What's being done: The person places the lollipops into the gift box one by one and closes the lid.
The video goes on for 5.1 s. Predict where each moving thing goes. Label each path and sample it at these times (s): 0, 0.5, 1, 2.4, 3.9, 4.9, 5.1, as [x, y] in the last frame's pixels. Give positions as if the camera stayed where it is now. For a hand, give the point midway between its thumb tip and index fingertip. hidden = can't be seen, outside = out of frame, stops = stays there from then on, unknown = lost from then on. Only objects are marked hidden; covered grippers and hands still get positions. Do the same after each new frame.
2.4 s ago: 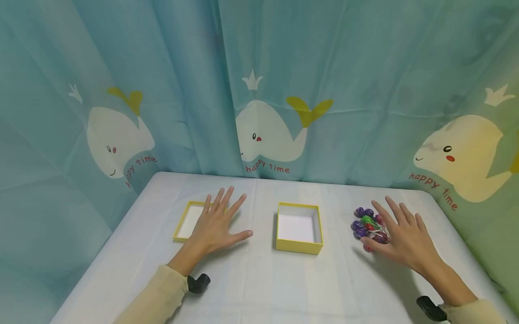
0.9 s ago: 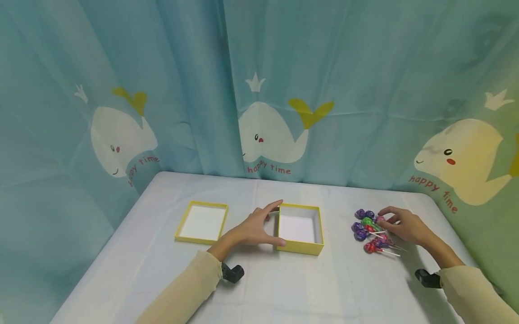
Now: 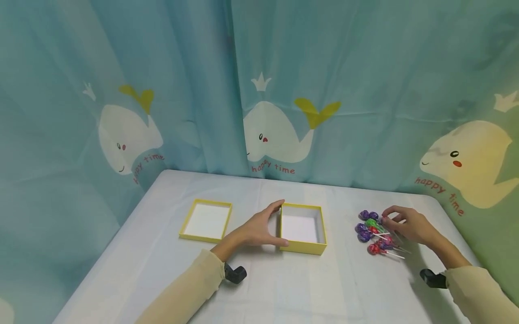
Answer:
pink lollipop: [385, 221] [381, 211] [365, 197] [296, 211] [287, 235] stops
right hand: [384, 221] [380, 211] [363, 201] [294, 215] [286, 240] [294, 227] [300, 222]

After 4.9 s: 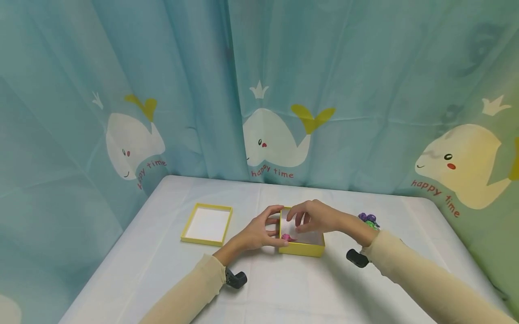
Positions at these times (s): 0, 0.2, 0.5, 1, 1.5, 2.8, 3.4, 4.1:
right hand: [293, 228] [298, 223] [309, 215] [331, 216] [353, 226] [372, 251] stops

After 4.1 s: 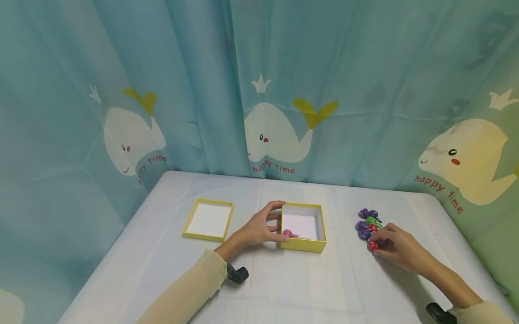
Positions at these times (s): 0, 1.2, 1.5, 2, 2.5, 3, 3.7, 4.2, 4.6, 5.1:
red lollipop: [373, 246] [358, 210] [346, 203] [324, 197] [305, 202] [294, 211] [290, 222] [289, 225] stops
right hand: [373, 250] [357, 215] [346, 208] [323, 201] [304, 205] [293, 215] [290, 226] stops

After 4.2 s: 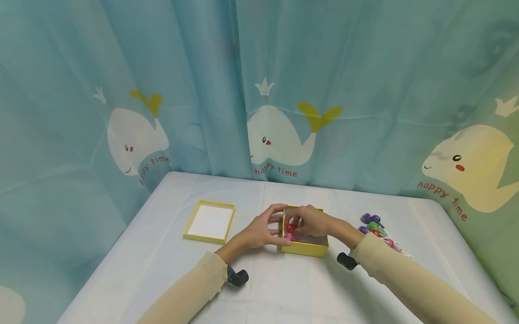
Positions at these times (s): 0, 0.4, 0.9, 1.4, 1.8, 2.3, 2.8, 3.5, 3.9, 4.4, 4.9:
right hand: [290, 231] [289, 232] [289, 232] [290, 231] [299, 223] [320, 211] [349, 217] [363, 224] [359, 230] stops

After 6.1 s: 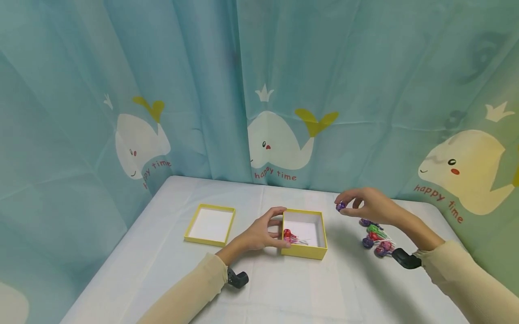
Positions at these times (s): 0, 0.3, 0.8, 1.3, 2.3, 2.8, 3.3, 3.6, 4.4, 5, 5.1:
purple lollipop: [341, 206] [328, 204] [311, 206] [301, 213] [293, 223] [292, 226] stops
right hand: [338, 211] [327, 208] [309, 211] [298, 217] [292, 228] [289, 229] [288, 229] [287, 229] [292, 227] [311, 217] [314, 216]

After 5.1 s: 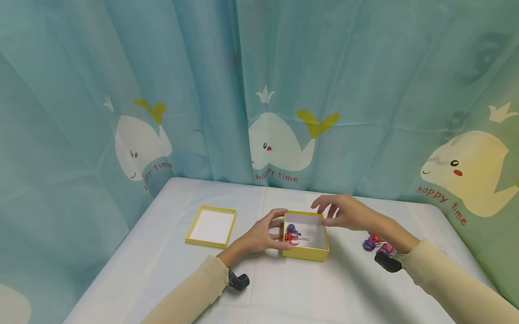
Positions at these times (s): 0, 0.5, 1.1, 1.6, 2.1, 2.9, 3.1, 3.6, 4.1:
purple lollipop: hidden [382, 253] [382, 253] [382, 253] [382, 252] [382, 253] [382, 252] [381, 247] [373, 231]
right hand: [316, 218] [337, 221] [372, 237] [384, 247] [383, 255] [383, 258] [382, 258] [381, 251] [373, 233]

